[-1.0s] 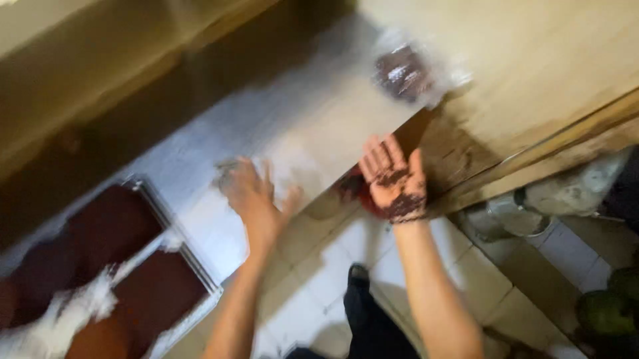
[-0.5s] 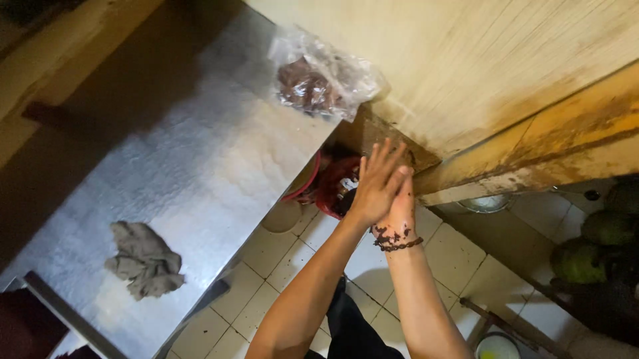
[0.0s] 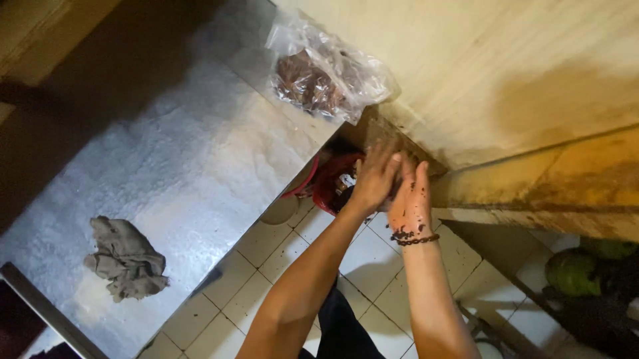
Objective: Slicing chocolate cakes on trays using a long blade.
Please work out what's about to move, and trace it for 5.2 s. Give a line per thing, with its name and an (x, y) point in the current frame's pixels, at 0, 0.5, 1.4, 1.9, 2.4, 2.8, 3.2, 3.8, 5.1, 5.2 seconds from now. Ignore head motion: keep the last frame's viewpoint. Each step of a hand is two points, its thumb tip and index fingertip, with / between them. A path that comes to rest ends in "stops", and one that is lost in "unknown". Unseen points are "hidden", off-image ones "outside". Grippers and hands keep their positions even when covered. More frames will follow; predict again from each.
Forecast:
gray cleaning cloth: (126, 259) (126, 259) (126, 259) (126, 259) (350, 233) (295, 340) (200, 190) (211, 204) stops
clear plastic bag of cake scraps: (321, 76) (321, 76) (321, 76) (321, 76) (321, 76) (321, 76) (321, 76) (321, 84) outside outside
left hand: (400, 159)/(395, 139) (401, 149)/(393, 143) (423, 147)/(421, 124) (130, 249)/(91, 238) (338, 242)/(346, 217) outside/(272, 324) (207, 193)/(209, 177) (285, 90)/(289, 86) outside outside
right hand: (427, 164)/(401, 157) (441, 134)/(437, 121) (449, 138)/(440, 116) (417, 249)/(420, 254) (376, 217)/(354, 168) (299, 326)/(325, 246) (339, 216)/(340, 184) (390, 72)/(376, 81) (447, 345)/(460, 308) outside/(456, 350)

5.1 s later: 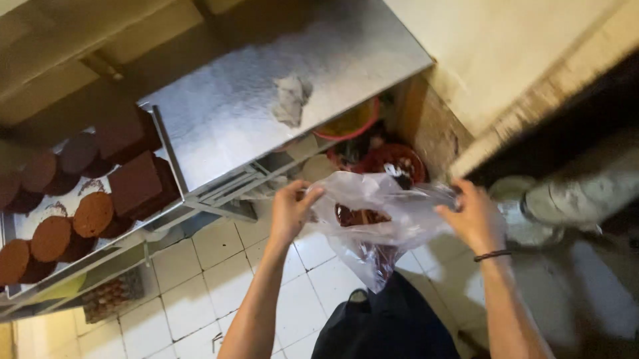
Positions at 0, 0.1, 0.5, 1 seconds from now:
clear plastic bag of cake scraps: (371, 221) (381, 240) (398, 239) (460, 194)
left hand: (323, 191)/(319, 193) (354, 207)/(351, 205) (399, 204)/(394, 207) (454, 171)/(450, 171)
right hand: (430, 205)/(448, 180) (409, 216)/(433, 169) (421, 238)/(422, 226) (478, 239)/(481, 208)

